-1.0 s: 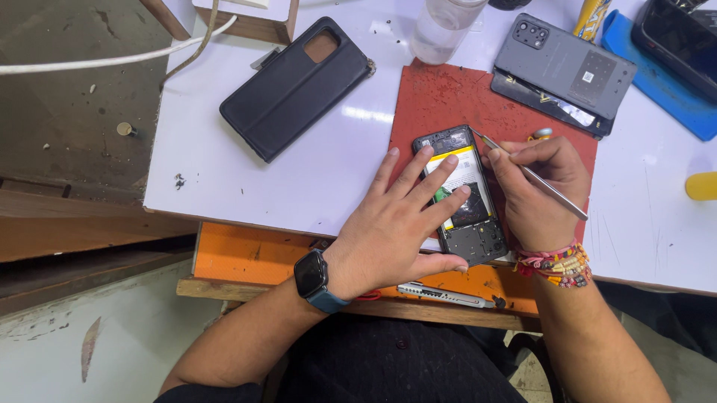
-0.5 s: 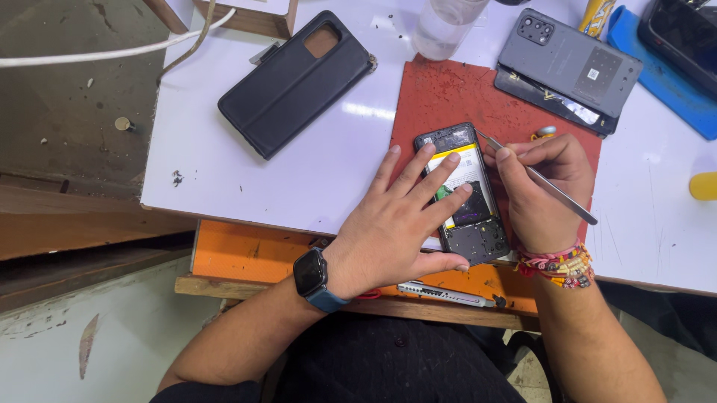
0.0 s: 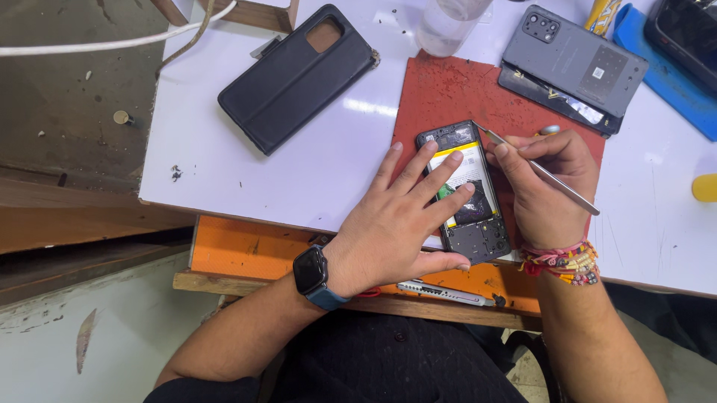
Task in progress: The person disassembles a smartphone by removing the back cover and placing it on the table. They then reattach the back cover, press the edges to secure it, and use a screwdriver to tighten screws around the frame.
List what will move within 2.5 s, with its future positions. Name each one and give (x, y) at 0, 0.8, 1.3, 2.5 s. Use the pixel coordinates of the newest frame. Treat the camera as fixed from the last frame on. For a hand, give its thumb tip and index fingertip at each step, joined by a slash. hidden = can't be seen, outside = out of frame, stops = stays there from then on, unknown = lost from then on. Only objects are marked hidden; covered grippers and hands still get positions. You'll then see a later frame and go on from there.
metal tweezers: (537, 168) (538, 176) (540, 167) (534, 246)
left hand: (465, 270)/(467, 191) (466, 272)/(467, 191) (469, 270)/(469, 189) (436, 224)/(457, 209)
right hand: (506, 147)/(526, 153) (509, 151)/(528, 157) (506, 148)/(527, 151) (490, 229)/(507, 227)

